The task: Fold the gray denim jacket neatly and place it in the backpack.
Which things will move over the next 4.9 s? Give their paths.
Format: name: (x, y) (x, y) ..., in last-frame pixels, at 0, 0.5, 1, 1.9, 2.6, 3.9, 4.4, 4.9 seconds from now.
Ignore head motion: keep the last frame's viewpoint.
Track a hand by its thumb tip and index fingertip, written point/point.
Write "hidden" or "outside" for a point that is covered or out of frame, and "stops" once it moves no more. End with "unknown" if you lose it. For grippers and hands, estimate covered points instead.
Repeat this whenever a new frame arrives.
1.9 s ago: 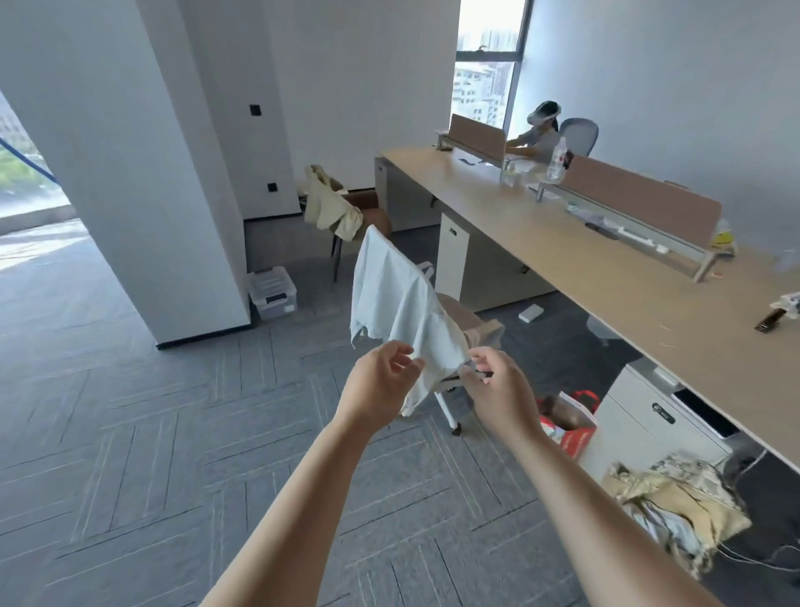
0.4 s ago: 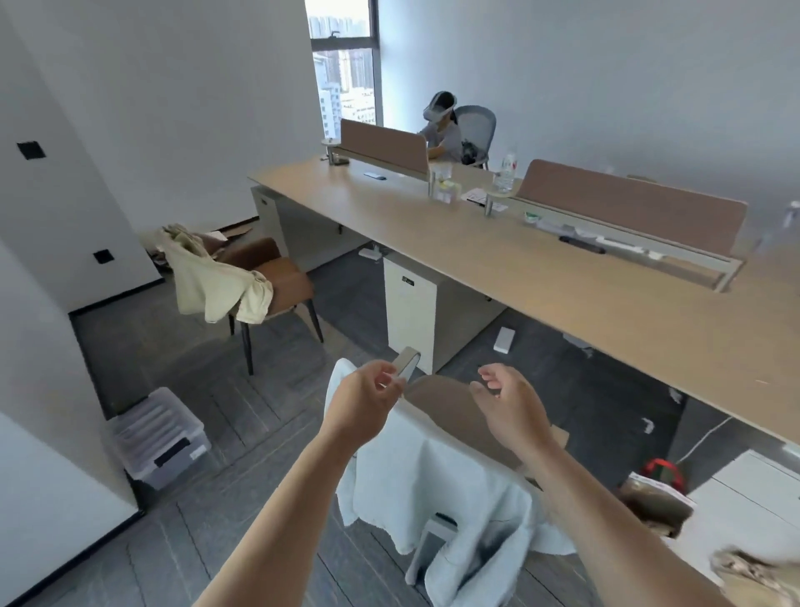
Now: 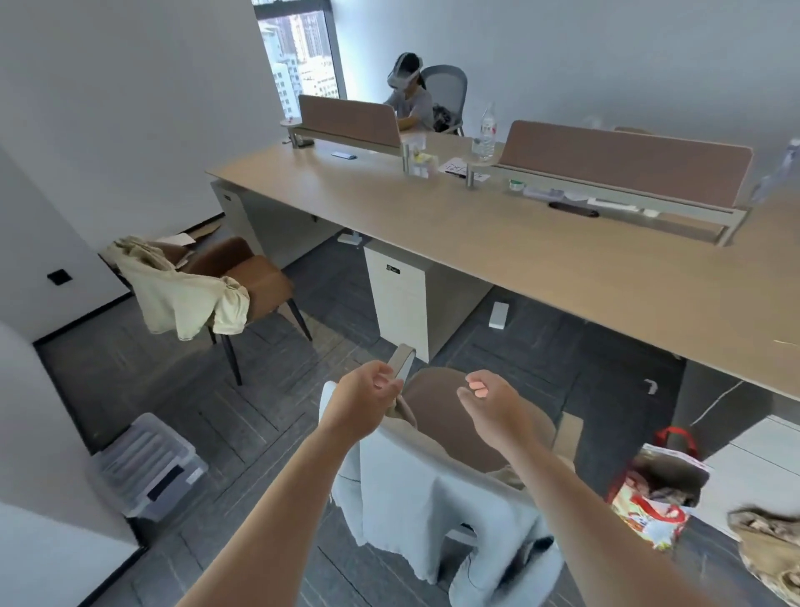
light gray denim jacket: (438, 501) (438, 501) (423, 492) (413, 513) (417, 499) (484, 472) (654, 539) outside
left hand: (399, 375)/(392, 370) (402, 422)/(391, 428) (399, 402)/(387, 413) (353, 502)/(346, 517) (382, 411)/(366, 416) (479, 305)/(471, 324) outside unknown
right hand: (466, 386)/(466, 379) (446, 451)/(457, 474) (446, 451)/(442, 461) (408, 549)/(407, 560) (444, 456)/(440, 458) (640, 457)/(627, 467) unknown

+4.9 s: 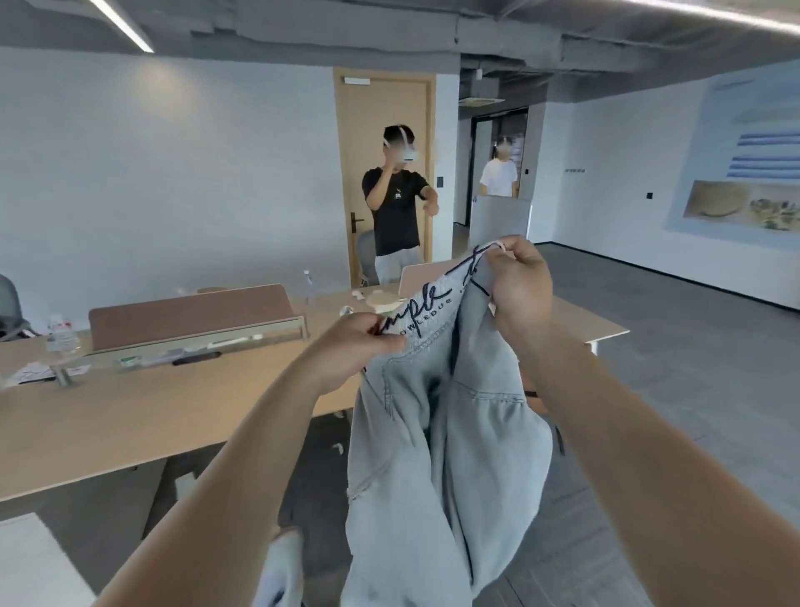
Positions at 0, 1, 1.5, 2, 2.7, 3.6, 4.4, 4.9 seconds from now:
light gray denim jacket: (444, 438) (483, 279) (487, 233) (466, 243) (483, 283) (473, 295) (460, 282) (469, 283)
left hand: (406, 338)/(394, 343) (465, 214)/(470, 209) (458, 168)/(463, 165) (452, 193)/(455, 190) (453, 258)/(455, 261) (440, 269)/(443, 261) (446, 264)/(443, 268) (438, 265)/(439, 266)
right hand: (492, 253)/(492, 256) (523, 199)/(519, 199) (500, 175)/(501, 174) (486, 193)/(486, 192) (481, 263)/(477, 262) (461, 280)/(459, 281) (446, 246)/(440, 239) (467, 246)/(460, 239)

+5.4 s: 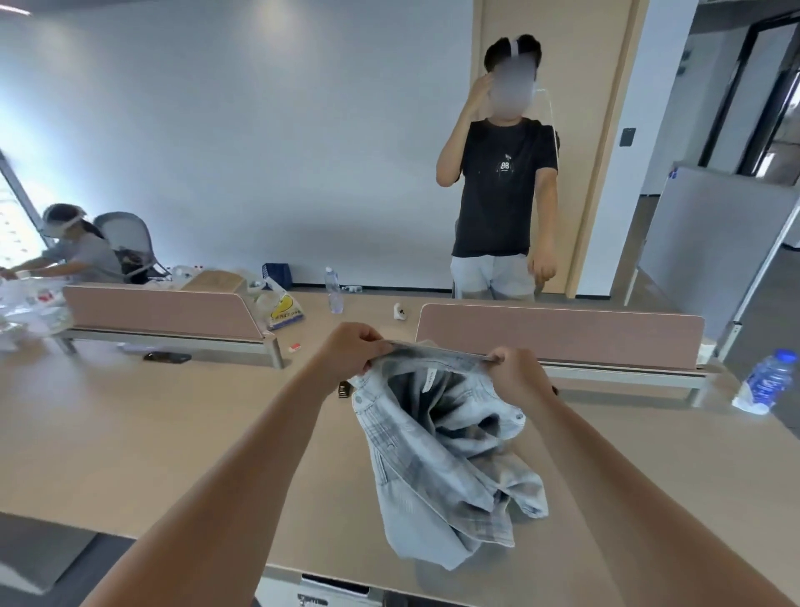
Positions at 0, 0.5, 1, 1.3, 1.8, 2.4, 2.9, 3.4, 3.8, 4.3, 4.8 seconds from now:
light gray denim jacket: (440, 451) (434, 456) (400, 445) (390, 443) (391, 443) (391, 424) (405, 431) (376, 428) (374, 412) (391, 427) (427, 483)
left hand: (389, 348)/(383, 355) (375, 358)/(357, 355) (365, 380)/(363, 371) (371, 403)/(374, 386) (373, 401)/(372, 405) (371, 329)/(374, 334) (381, 321)/(389, 321) (342, 322)/(346, 320) (348, 336)/(341, 338) (352, 334)/(334, 350) (345, 354)/(360, 363)
right hand: (484, 360)/(483, 370) (464, 346)/(471, 361) (431, 329)/(435, 340) (417, 327)/(420, 339) (436, 330)/(438, 341) (448, 376)/(447, 363) (434, 397)/(439, 398) (431, 389)/(426, 399) (487, 333)/(484, 340) (511, 302)/(526, 317) (545, 342)/(546, 351)

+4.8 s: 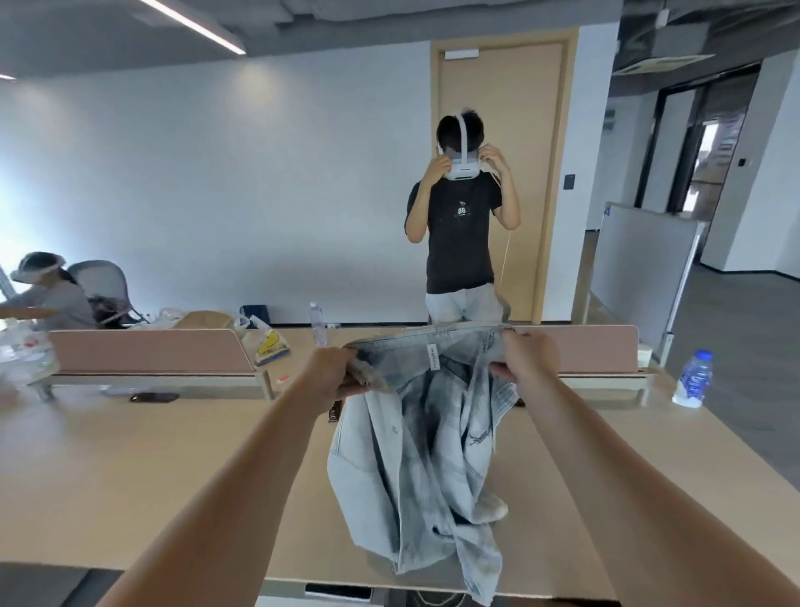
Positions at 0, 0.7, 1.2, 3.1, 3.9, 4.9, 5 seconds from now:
light gray denim jacket: (422, 451) (429, 401) (425, 416) (414, 483) (405, 412) (410, 464) (411, 466)
left hand: (352, 356)/(363, 364) (337, 201)/(342, 206) (370, 281)/(371, 287) (357, 352)/(363, 354) (349, 240)/(344, 215) (372, 365)/(371, 365) (377, 369)/(375, 367)
right hand: (501, 336)/(503, 342) (502, 200)/(511, 215) (480, 273)/(475, 278) (455, 353)/(457, 349) (473, 222)/(469, 227) (437, 362)/(435, 362) (438, 360)/(437, 361)

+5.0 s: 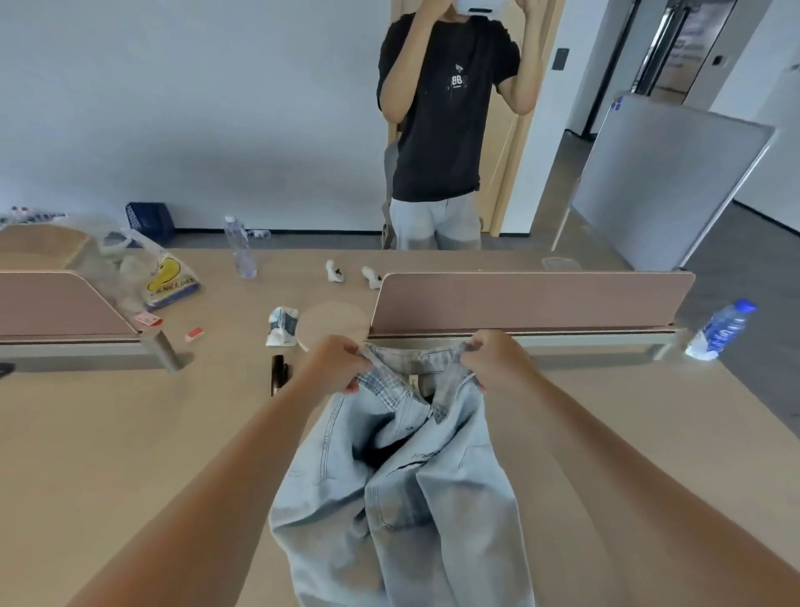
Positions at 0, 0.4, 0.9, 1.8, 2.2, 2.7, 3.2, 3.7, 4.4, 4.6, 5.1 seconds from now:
light gray denim jacket: (406, 486) (411, 502) (402, 536) (424, 526) (416, 485) (402, 521) (402, 521) (400, 508) (404, 523) (406, 541) (407, 522)
left hand: (361, 370)/(359, 373) (397, 383)/(400, 377) (427, 482)/(435, 478) (510, 413)/(516, 416) unknown
right hand: (471, 357)/(471, 361) (450, 369)/(440, 373) (459, 510)/(486, 515) (528, 485)/(533, 491) (611, 383)/(592, 380) (490, 455)/(480, 462) (422, 535)/(417, 543) (365, 573)/(363, 578) outside/(375, 599) outside (291, 536)/(284, 536)

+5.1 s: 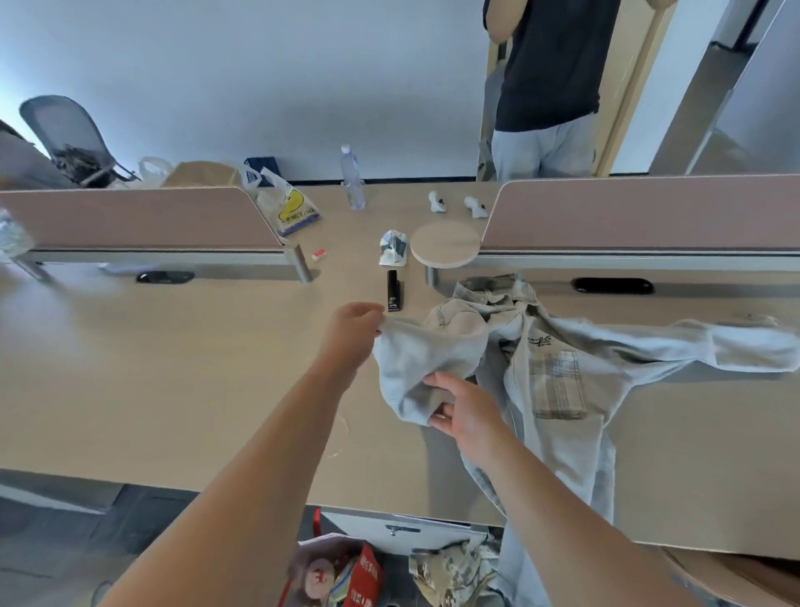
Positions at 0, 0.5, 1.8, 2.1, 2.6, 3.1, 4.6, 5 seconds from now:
light gray denim jacket: (525, 394) (492, 350) (543, 403) (531, 409) (520, 403) (508, 414) (550, 425) (538, 430)
left hand: (377, 318)/(386, 310) (326, 262)/(340, 251) (479, 451)/(483, 443) (476, 455)/(478, 431) (437, 414)/(440, 424) (419, 494)/(412, 492) (532, 457)/(530, 461) (505, 481)/(506, 464)
right hand: (432, 376)/(424, 379) (367, 254)/(355, 263) (553, 466)/(556, 467) (515, 471)/(537, 465) (579, 411)/(571, 419) (525, 443)/(536, 447) (651, 490)/(652, 488) (545, 502)/(544, 493)

